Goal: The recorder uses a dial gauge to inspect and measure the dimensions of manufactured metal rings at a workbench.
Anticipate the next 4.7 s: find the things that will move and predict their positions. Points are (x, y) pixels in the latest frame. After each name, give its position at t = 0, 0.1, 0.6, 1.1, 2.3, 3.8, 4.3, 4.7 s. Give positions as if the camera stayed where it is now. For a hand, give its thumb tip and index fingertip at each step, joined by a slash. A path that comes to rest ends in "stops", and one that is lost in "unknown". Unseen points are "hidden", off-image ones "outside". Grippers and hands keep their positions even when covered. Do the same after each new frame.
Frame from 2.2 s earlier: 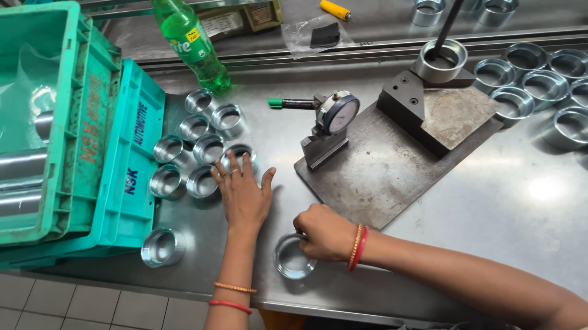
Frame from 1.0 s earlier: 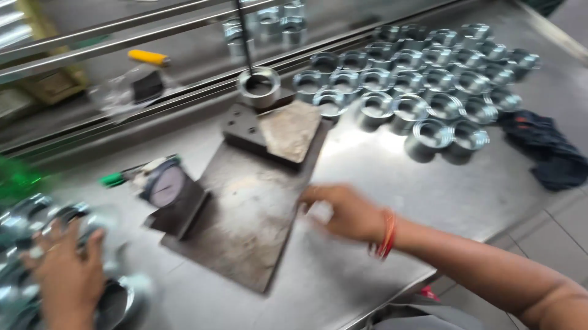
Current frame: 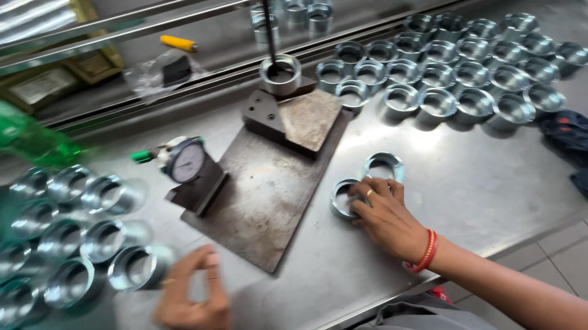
shiny metal ring: (136, 268) (136, 268) (136, 268) (136, 268) (136, 268) (136, 268) (87, 318) (87, 317)
shiny metal ring: (347, 199) (331, 211) (203, 228) (190, 209) (199, 196) (211, 194) outside (136, 326)
left hand: (207, 257)/(205, 249) (236, 257)/(234, 244) (212, 242)/(191, 226) (196, 229)/(172, 212) (207, 208)/(168, 199) (186, 211)/(144, 208) (105, 327)/(77, 315) (102, 329)/(85, 312)
right hand: (355, 221)/(352, 210) (340, 233)/(337, 219) (232, 220)/(221, 202) (217, 198)/(209, 190) (223, 189)/(215, 181) (229, 183)/(222, 174) (207, 315)/(208, 305) (162, 313)/(166, 295)

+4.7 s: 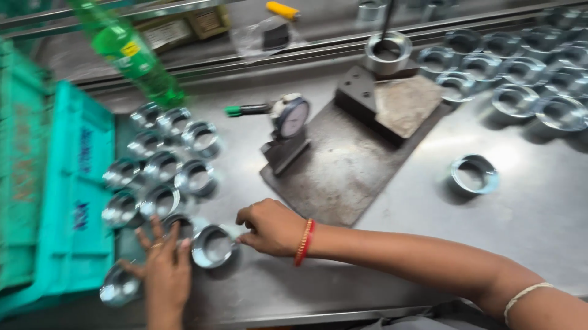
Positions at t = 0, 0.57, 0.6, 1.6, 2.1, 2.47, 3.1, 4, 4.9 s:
shiny metal ring: (473, 175) (464, 190) (454, 190) (280, 162) (285, 155) (288, 151) (288, 148) (304, 206) (231, 205)
left hand: (188, 242)/(177, 225) (231, 204)/(226, 194) (246, 204)/(239, 193) (282, 180)/(266, 164) (290, 171)/(258, 145) (295, 164)/(267, 148) (296, 159)/(270, 150) (228, 179)/(199, 175) (222, 194)/(196, 168)
right hand: (242, 240)/(245, 226) (460, 209)/(458, 188) (454, 209)/(452, 189) (300, 156)/(297, 150) (302, 152)/(300, 145) (308, 148)/(301, 140) (307, 148)/(302, 140) (316, 191)/(310, 184) (281, 221)/(270, 212)

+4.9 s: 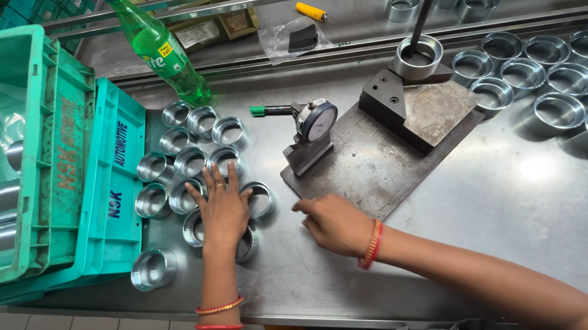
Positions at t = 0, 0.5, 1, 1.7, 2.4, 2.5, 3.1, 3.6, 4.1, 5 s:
shiny metal ring: (257, 200) (238, 173) stops
shiny metal ring: hidden outside outside (505, 204) (329, 163) (326, 161) (327, 157) (332, 155) (336, 152) (340, 150)
shiny metal ring: (225, 162) (229, 140) (229, 134) stops
left hand: (250, 189)/(228, 161) (239, 167)/(233, 140) (239, 179)/(219, 153) (358, 221)/(352, 199) (305, 188)/(292, 167) (306, 184)/(293, 165) (313, 179)/(284, 151) (320, 173)/(293, 150) (323, 169)/(299, 152) (326, 166)/(302, 155)
right hand: (307, 220)/(296, 210) (419, 224)/(411, 208) outside (463, 238)/(451, 179) (334, 169)/(326, 149) (333, 165)/(326, 147) (332, 158)/(329, 146) (338, 152)/(332, 144) (338, 152)/(334, 145) (340, 150)/(338, 140)

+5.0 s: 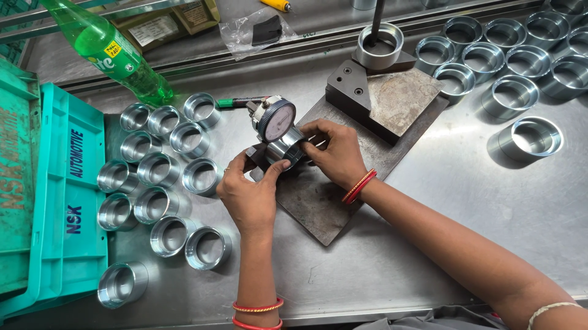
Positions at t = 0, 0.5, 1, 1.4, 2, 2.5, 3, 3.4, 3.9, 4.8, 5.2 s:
shiny metal ring: (201, 177) (201, 177) (204, 169) (211, 154) (229, 125) (227, 117) stops
shiny metal ring: (287, 148) (306, 187) (237, 228) (222, 211) (228, 161) stops
shiny metal ring: (531, 140) (531, 140) (531, 140) (531, 140) (531, 140) (478, 172) (293, 179) (280, 161) (285, 156) (289, 147) (289, 146)
left hand: (288, 161)/(262, 152) (230, 171)/(213, 166) (252, 209)/(207, 174) (230, 196)/(217, 161) (227, 163)/(233, 133) (234, 162)/(229, 152) (291, 199)/(278, 173) (278, 181)/(263, 165) (285, 173)/(254, 149) (291, 160)/(265, 148) (293, 158)/(265, 149)
right hand: (305, 143)/(301, 132) (322, 167)/(320, 160) (269, 208)/(269, 203) (271, 227)/(266, 214) (466, 162)/(465, 151) (481, 189)/(482, 172) (316, 181)/(294, 156) (301, 155)/(294, 146) (304, 150)/(298, 139) (308, 144)/(303, 134) (307, 144)/(303, 135)

